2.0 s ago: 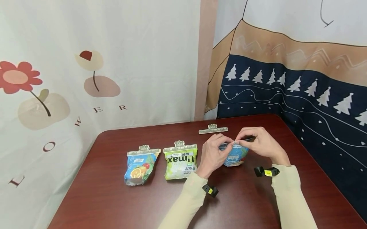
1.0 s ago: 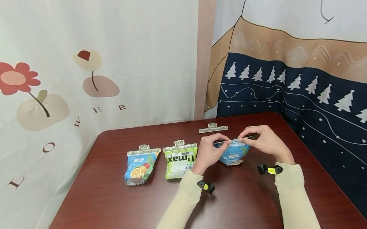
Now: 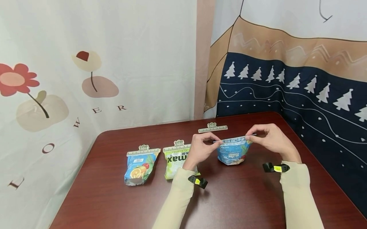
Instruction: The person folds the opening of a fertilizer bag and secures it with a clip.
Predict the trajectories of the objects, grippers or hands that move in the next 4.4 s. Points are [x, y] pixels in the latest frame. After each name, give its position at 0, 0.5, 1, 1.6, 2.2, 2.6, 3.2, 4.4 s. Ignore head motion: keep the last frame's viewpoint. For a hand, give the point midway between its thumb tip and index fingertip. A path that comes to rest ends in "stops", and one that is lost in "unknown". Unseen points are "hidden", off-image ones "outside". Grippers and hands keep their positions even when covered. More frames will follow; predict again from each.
left hand: [218, 142] [216, 142] [215, 142] [212, 141] [211, 140] [210, 141] [210, 131] [210, 126]
right hand: [241, 137] [242, 136] [243, 136] [246, 136] stops

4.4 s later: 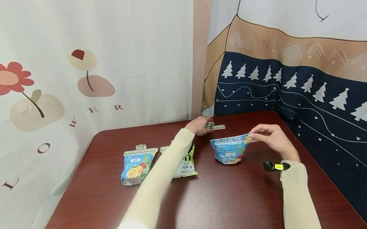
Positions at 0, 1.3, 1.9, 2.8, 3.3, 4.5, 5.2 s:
wide sealing clip with crown-shaped handle: [212, 127] [212, 129] [213, 127] [214, 130] [216, 128] [222, 132] [226, 134]
left hand: [207, 126] [206, 126] [209, 126] [209, 126] [209, 124] [215, 129] [220, 131]

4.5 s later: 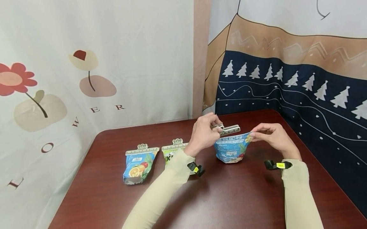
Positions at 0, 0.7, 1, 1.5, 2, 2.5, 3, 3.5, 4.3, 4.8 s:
wide sealing clip with crown-shaped handle: [223, 131] [227, 133] [229, 135] [232, 136] [234, 135] [235, 136] [234, 136] [233, 137] [231, 135] [230, 131]
left hand: [216, 128] [221, 130] [224, 132] [227, 132] [231, 132] [233, 134] [233, 134] [220, 138] [210, 139] [209, 135]

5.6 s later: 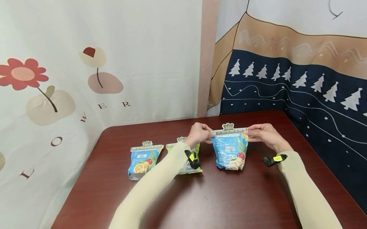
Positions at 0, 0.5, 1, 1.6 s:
wide sealing clip with crown-shaped handle: [229, 130] [226, 136] [224, 139] [224, 139]
left hand: [210, 134] [208, 141] stops
right hand: [241, 132] [237, 137] [235, 139] [235, 140]

